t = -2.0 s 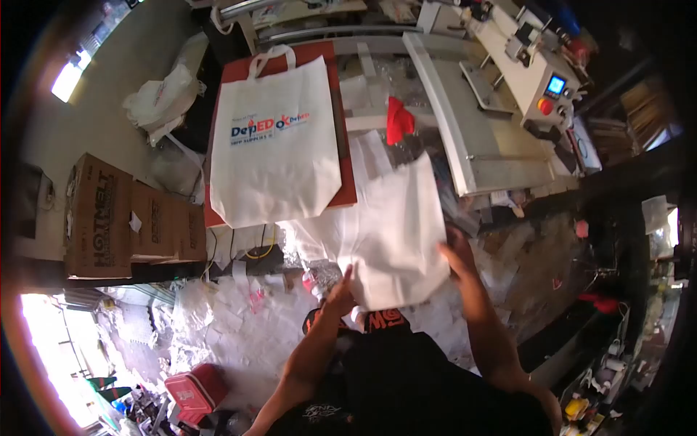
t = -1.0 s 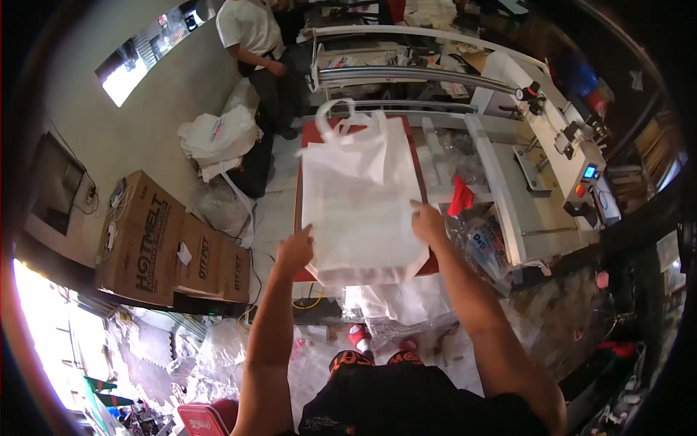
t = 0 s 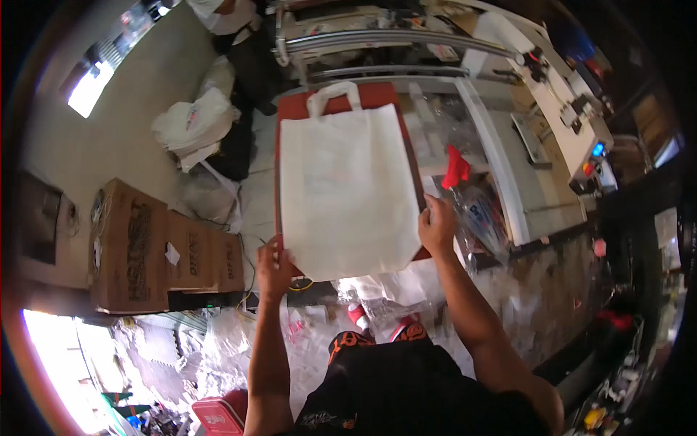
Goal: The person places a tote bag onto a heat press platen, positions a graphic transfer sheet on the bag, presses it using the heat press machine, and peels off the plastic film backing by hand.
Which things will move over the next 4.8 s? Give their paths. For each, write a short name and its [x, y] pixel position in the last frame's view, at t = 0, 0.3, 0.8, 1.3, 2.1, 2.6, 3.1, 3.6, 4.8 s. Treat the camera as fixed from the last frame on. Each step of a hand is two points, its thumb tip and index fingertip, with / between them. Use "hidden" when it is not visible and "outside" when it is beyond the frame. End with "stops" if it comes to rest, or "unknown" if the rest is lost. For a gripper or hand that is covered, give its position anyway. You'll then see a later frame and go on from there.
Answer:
printed logo transfer sheet: hidden [487, 216] [481, 220] [484, 220] [449, 293] [383, 251] [344, 174] [344, 172] [345, 178]
left hand: [285, 251]/[278, 237] [284, 330]/[278, 326] [363, 363]/[357, 359] [369, 368]/[364, 363] [414, 318]/[416, 304] [333, 242]/[332, 244] [308, 170]/[300, 168] [316, 200]/[308, 181] [314, 200]/[306, 182]
right hand: [426, 208]/[426, 194] [482, 260]/[483, 257] [494, 217]/[498, 210] [495, 219]/[501, 215] [468, 305]/[462, 293] [398, 243]/[387, 222] [380, 184]/[387, 161] [381, 192]/[386, 165] [383, 200]/[386, 178]

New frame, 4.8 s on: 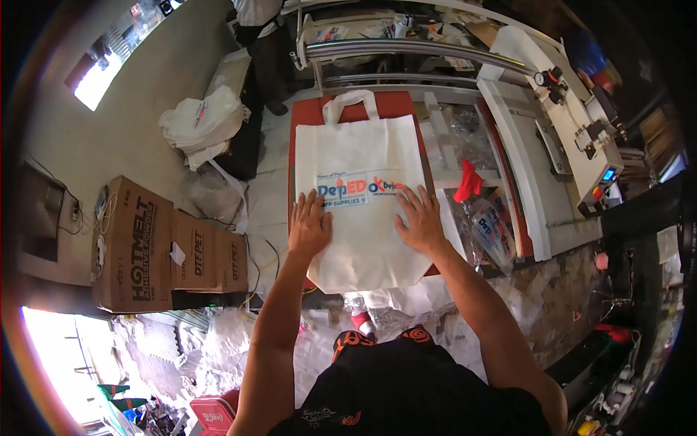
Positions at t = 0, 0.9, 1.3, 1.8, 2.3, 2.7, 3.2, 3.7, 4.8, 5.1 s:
sliding heat press head: [561, 161] [562, 156] [532, 157] [412, 171] [346, 165] stops
left hand: [328, 212]/[320, 193] [275, 340]/[274, 340] [304, 359]/[302, 359] [370, 375]/[368, 376] [390, 409]/[393, 409] [369, 392]/[370, 391] [459, 368]/[455, 368] [476, 373]/[471, 375] [432, 416]/[431, 419] [436, 377]/[433, 376]
right hand: [399, 215]/[403, 192] [578, 202]/[583, 201] [544, 220]/[550, 214] [467, 242]/[470, 233] [427, 280]/[424, 253] [555, 253]/[554, 251] [577, 180]/[576, 178] [559, 164]/[557, 162] [491, 288]/[492, 283] [557, 207]/[559, 202]

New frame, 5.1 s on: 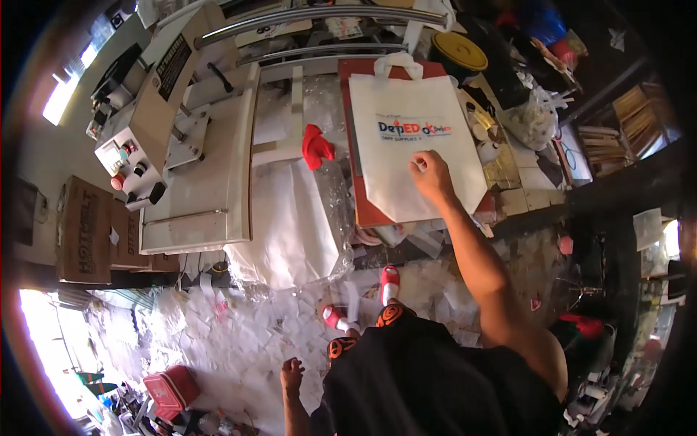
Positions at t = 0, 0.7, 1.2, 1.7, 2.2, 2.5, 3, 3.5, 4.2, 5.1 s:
left hand: [294, 358]/[296, 357] [323, 366]/[325, 369] [318, 359]/[320, 361] [318, 368]/[321, 370] [315, 363]/[317, 365] [318, 367]/[322, 369] [313, 354]/[314, 354] [317, 359]/[319, 361] stops
right hand: [410, 162]/[416, 155] [417, 137]/[418, 136] [405, 146]/[407, 146] [409, 142]/[413, 142] [412, 122]/[415, 126] [409, 206]/[409, 206] [425, 153]/[435, 136] [427, 144]/[432, 135] [425, 149]/[427, 131] [416, 152]/[417, 135]

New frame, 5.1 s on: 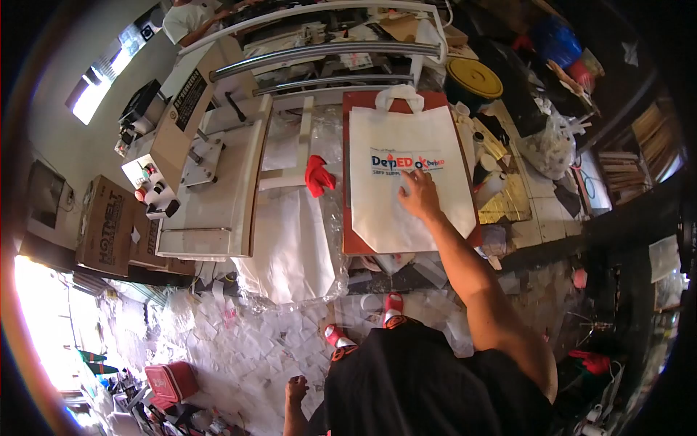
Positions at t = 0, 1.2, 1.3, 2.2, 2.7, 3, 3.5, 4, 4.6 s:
white tote bag: [286, 242] [286, 242] [286, 242] [286, 249] [274, 264] [271, 330] [368, 325] [311, 348] [284, 391]
clear plastic film backing: [405, 163] [404, 164] [403, 164] [405, 164] [405, 164] [405, 164] [405, 164] [376, 234] hidden
left hand: [302, 374]/[304, 376] [303, 373]/[305, 375] [303, 373]/[305, 375] [305, 399]/[308, 401] [280, 386]/[288, 389] [253, 324]/[249, 310] [322, 366]/[322, 343] [288, 389]/[283, 378] [258, 412]/[251, 404]
right hand: [403, 186]/[405, 170] [402, 184]/[400, 181] [400, 184]/[401, 183] [319, 252]/[330, 249] [303, 269]/[307, 268] [317, 300]/[319, 295] [387, 274]/[381, 243] [379, 240]/[367, 230] [403, 206]/[403, 192]

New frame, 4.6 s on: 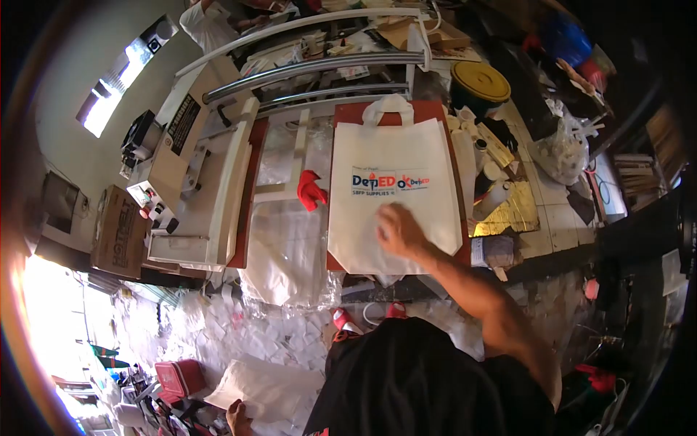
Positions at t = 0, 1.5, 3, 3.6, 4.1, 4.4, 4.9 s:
white tote bag: [270, 392] [243, 358] [395, 186] [398, 189] [396, 185] [394, 184] [401, 185]
left hand: [244, 409]/[239, 402] [150, 356]/[150, 346] [344, 200]/[339, 184] [347, 200]/[339, 184] [401, 206]/[394, 181] [401, 205]/[394, 180] [352, 202]/[344, 181]
right hand: [380, 226]/[380, 213] [408, 217]/[420, 190] [449, 204]/[447, 194] [456, 199]/[459, 185] [398, 148]/[404, 129] [398, 160]/[402, 140] [455, 208]/[463, 188]

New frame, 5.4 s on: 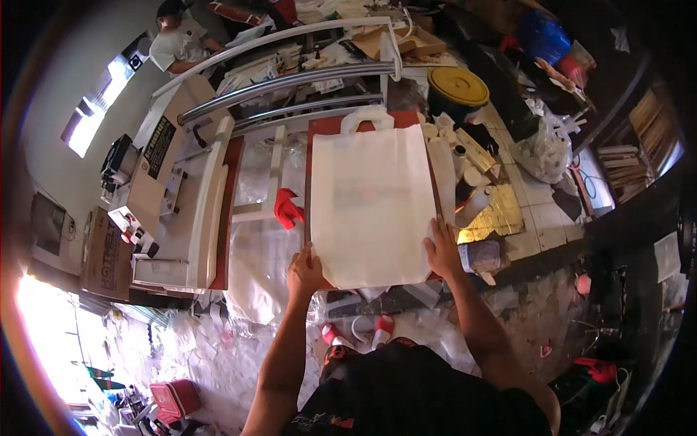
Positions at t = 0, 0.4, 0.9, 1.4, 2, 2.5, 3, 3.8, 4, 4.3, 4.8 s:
printed logo transfer sheet: hidden hidden hidden hidden [383, 285] [369, 190] stops
sliding heat press head: [166, 198] [166, 198] [166, 198] [166, 198] [166, 198] [166, 198] [166, 198] [166, 198] [166, 198] [165, 197] [180, 196]
left hand: [314, 256]/[309, 242] [297, 274]/[290, 260] [303, 382]/[300, 380] [297, 369]/[295, 368] [349, 296]/[346, 283] [334, 205]/[325, 186] [341, 221]/[332, 201] [339, 221]/[333, 202] [300, 218]/[290, 200] [148, 239]/[136, 233] [172, 247]/[166, 245]
right hand: [427, 238]/[434, 217] [473, 243]/[478, 236] [378, 278]/[386, 265] [389, 277]/[397, 267] [417, 261]/[417, 258] [405, 173]/[412, 166] [407, 214]/[413, 194] stops

